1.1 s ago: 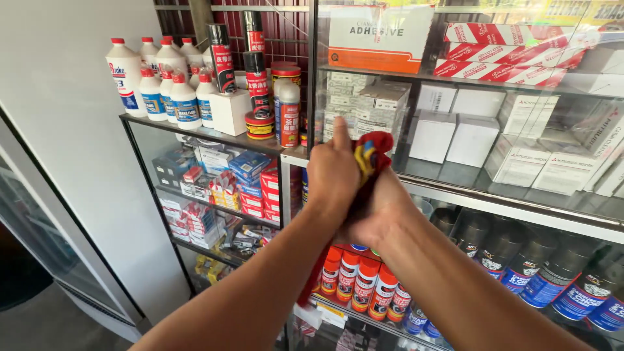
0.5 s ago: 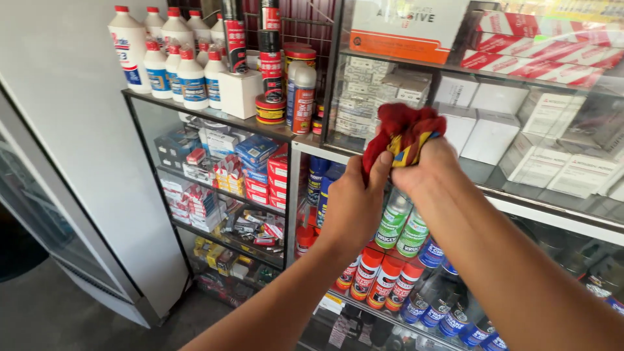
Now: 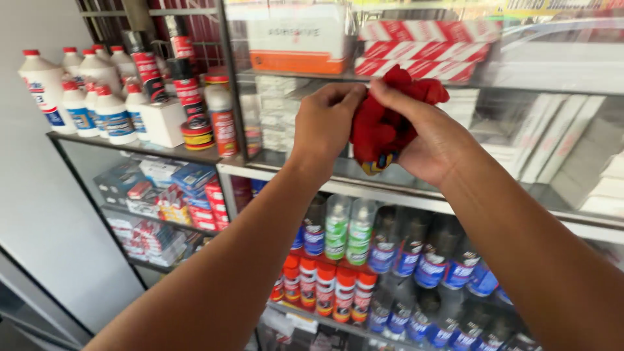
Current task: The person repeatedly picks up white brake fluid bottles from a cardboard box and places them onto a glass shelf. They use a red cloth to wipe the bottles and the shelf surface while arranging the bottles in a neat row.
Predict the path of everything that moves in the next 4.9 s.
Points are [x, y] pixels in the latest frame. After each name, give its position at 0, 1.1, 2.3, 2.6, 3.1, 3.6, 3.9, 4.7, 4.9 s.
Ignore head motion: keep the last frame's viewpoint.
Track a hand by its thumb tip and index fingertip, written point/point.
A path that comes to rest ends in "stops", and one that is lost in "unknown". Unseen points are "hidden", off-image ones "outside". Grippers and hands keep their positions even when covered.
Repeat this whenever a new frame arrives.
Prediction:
red cloth with yellow and blue print: [390, 119] outside outside outside outside outside outside outside outside
left hand: [356, 89]/[359, 92] outside outside outside outside outside outside outside outside
right hand: [381, 82]/[375, 84] [539, 2]/outside outside outside outside outside outside outside outside

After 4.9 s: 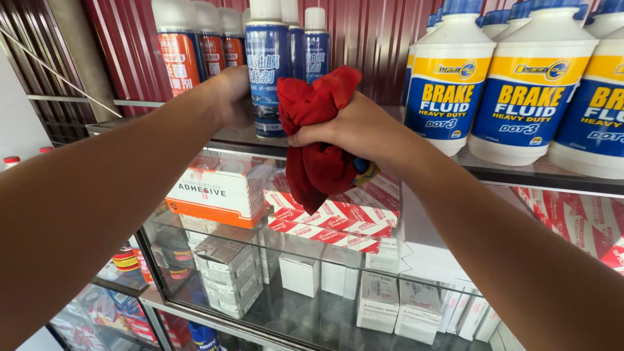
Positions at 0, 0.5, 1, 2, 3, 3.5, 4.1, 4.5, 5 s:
red cloth with yellow and blue print: [318, 137] [318, 137] [320, 135] [319, 136] [314, 123] [322, 126] [325, 135] [325, 134] [298, 136]
blue spray can with white cap: [267, 73] [267, 73] [267, 73] [267, 73] [262, 73] [265, 72] [273, 72] [286, 67] [258, 107]
blue spray can with white cap: [293, 62] [299, 64] [301, 64] [298, 67] [297, 65] [303, 73] [303, 73] [303, 73] hidden
left hand: [277, 70]/[288, 78] [284, 79]/[294, 88] [308, 73]/[319, 85] [291, 55]/[310, 72] [268, 52]/[298, 70] [255, 111]/[264, 98] [288, 108]/[263, 98] [296, 102]/[263, 84] [258, 145]/[252, 125]
right hand: [297, 146]/[303, 118] [294, 147]/[300, 119] [297, 148]/[304, 118] [296, 141]/[296, 126] [298, 125]/[290, 115] [309, 130]/[302, 115] [310, 133]/[305, 118] [311, 131]/[316, 117] [289, 90]/[288, 88]

